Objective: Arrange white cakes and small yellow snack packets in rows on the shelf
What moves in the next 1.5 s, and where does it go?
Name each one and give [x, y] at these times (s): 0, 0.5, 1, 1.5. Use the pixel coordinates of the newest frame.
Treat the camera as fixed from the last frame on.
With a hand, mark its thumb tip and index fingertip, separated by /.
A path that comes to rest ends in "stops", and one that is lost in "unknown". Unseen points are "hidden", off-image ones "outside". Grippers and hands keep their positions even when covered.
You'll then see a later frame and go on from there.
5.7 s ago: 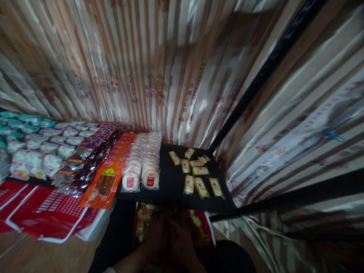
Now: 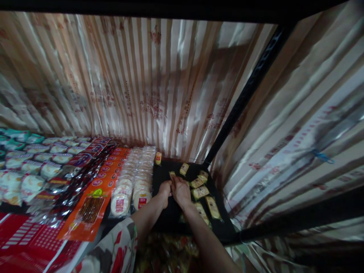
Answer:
small yellow snack packet: [172, 177] [168, 180] [168, 186] [166, 183]
left hand: [171, 183]/[174, 185] [170, 184]/[173, 183] [165, 192]/[169, 187] [167, 195]/[168, 187]
right hand: [173, 184]/[171, 176] [171, 185]/[169, 182] [172, 194]/[174, 189] [168, 194]/[168, 188]

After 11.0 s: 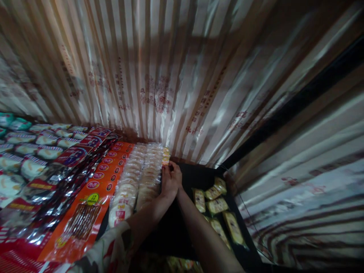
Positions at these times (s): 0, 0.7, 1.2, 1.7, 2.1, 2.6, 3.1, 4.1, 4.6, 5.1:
small yellow snack packet: [200, 200] [197, 196] [189, 183] [179, 195] [181, 188] [172, 178] [166, 166] stops
left hand: [171, 173]/[168, 166] [193, 199]/[197, 200] [190, 193]/[193, 191] [175, 205]/[180, 194] [177, 199]/[178, 188] [175, 191]/[173, 182] [172, 180]/[166, 172] unknown
right hand: [168, 171]/[166, 164] [204, 201]/[202, 196] [199, 203]/[190, 189] [184, 207]/[180, 193] [184, 195]/[182, 185] [176, 183]/[173, 177] [168, 169]/[166, 163] [168, 174]/[167, 168] [167, 177]/[168, 172] [171, 179]/[169, 172]

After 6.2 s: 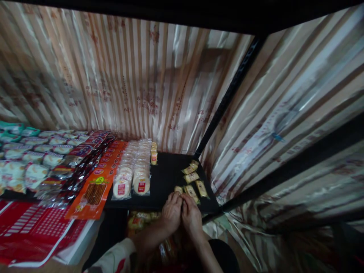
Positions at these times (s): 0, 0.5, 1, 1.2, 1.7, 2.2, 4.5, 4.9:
small yellow snack packet: [179, 191] [174, 201] [168, 193] [169, 186] [165, 180] [160, 168] [155, 160] [154, 161]
left hand: [182, 208]/[183, 197] [169, 212]/[176, 203] [164, 191]/[169, 183] [164, 185]/[166, 174] [167, 189]/[164, 178] [165, 178]/[162, 172] [162, 169]/[159, 165] [175, 185]/[174, 181]
right hand: [185, 202]/[179, 195] [181, 207]/[174, 199] [172, 197]/[170, 190] [173, 191]/[171, 185] [168, 184]/[167, 180] [163, 173]/[162, 170] [157, 171]/[154, 164] [180, 184]/[178, 179]

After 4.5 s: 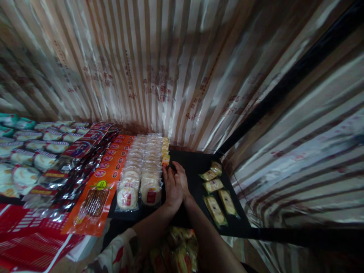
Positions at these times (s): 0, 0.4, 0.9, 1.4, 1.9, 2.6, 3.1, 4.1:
small yellow snack packet: [215, 210] [215, 210] [206, 209] [194, 227] [186, 213] [182, 190] [170, 172] [165, 167]
left hand: [175, 175]/[171, 168] [193, 199]/[191, 191] [206, 229]/[204, 216] [187, 235]/[185, 212] [179, 219]/[177, 208] [177, 209]/[172, 195] [175, 189]/[170, 179] [172, 182]/[166, 174]
right hand: [169, 177]/[165, 167] [200, 199]/[196, 190] [211, 227]/[206, 210] [203, 230]/[197, 220] [196, 218]/[193, 212] [183, 194]/[185, 184] [171, 176]/[170, 167] [166, 171]/[168, 162]

